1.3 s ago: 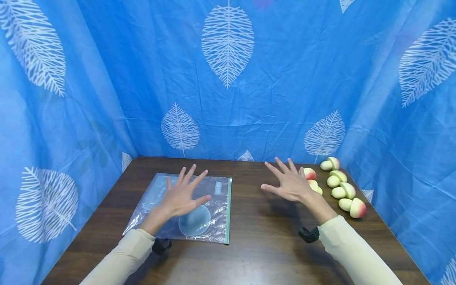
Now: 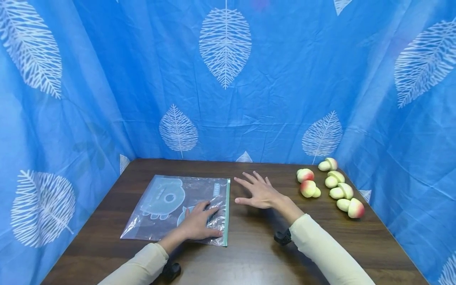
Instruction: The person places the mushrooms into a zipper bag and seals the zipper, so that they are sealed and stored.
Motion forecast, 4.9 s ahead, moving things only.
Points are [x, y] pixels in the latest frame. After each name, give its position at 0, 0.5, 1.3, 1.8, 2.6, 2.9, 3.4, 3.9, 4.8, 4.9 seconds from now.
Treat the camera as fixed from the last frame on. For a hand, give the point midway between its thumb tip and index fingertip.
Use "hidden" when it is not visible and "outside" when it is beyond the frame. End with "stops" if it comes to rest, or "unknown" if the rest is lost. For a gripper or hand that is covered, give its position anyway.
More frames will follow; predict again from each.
left hand: [222, 221] [219, 222] [218, 219] [220, 215] [218, 216] [219, 214] [219, 217] [214, 217] [211, 209] [211, 209]

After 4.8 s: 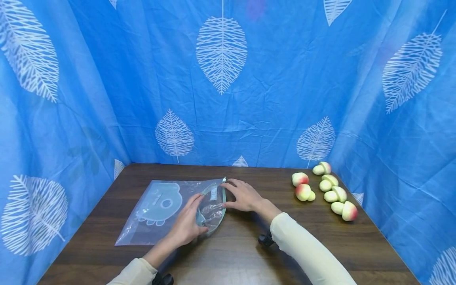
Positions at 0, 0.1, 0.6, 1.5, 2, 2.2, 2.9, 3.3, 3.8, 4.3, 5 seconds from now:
red-capped yellow toy mushroom: [346, 210] [346, 210] [346, 210] [346, 210] [346, 210] [346, 210] [346, 210] [346, 210] [346, 209] [346, 211] [340, 202]
left hand: [207, 213] [207, 213] [206, 211] [200, 204] stops
right hand: [222, 195] [222, 194] [234, 189] [268, 183] [283, 183] [292, 184] [326, 189] [344, 202] [349, 208] [350, 211] [343, 202]

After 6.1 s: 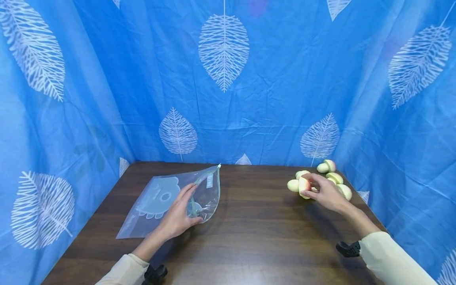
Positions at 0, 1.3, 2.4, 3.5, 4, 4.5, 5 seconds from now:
red-capped yellow toy mushroom: [301, 186] [262, 178] [224, 174] [211, 180] [211, 176] [202, 189] [189, 193]
left hand: [201, 202] [203, 202] [205, 201] [204, 199] [203, 198] [202, 194] [198, 189]
right hand: [304, 185] [265, 178] [226, 175] [211, 182] [213, 178] [211, 177] [225, 173]

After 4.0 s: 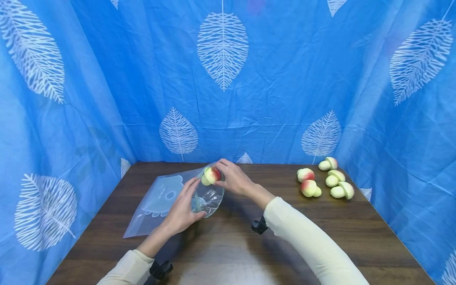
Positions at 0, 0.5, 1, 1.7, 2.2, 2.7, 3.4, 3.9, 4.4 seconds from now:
clear zipper bag: [177, 200] [177, 199] [176, 195] [173, 193] stops
red-capped yellow toy mushroom: [211, 176] [202, 189] [190, 193] [180, 189] [166, 191] [151, 193] [154, 193] stops
left hand: [205, 197] [203, 194] [199, 189] [192, 183] [187, 179] [188, 179] unknown
right hand: [214, 178] [212, 176] [226, 172] [255, 168] [275, 171] [294, 174] [318, 182] [319, 189] [319, 193]

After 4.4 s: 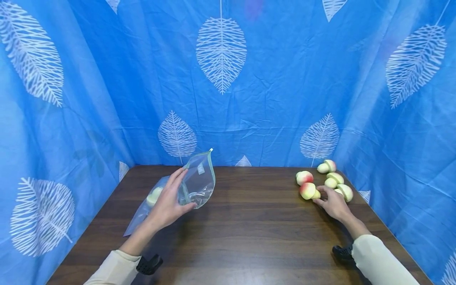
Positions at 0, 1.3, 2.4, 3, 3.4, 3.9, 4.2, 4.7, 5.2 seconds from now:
red-capped yellow toy mushroom: [309, 192] [298, 180] [255, 167] [225, 161] [210, 163] [205, 167] [200, 173] hidden hidden
right hand: [318, 195] [305, 184] [261, 171] [232, 163] [216, 165] [209, 167] [205, 167] [213, 166] [225, 166]

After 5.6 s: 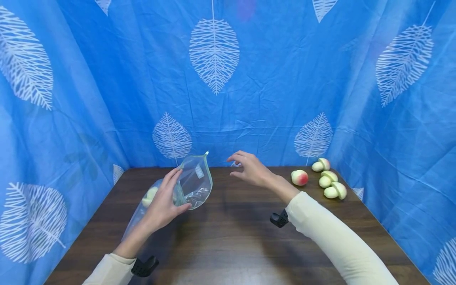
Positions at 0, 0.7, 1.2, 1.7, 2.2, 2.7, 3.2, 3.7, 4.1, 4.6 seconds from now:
red-capped yellow toy mushroom: [336, 192] [336, 192] [336, 192] [336, 192] [336, 192] [336, 192] [335, 192] [335, 193] [332, 192] [315, 187]
right hand: [230, 169] [255, 170] [280, 172] [306, 173] [329, 179] [342, 184] [342, 189] [344, 192] [341, 191] [322, 185]

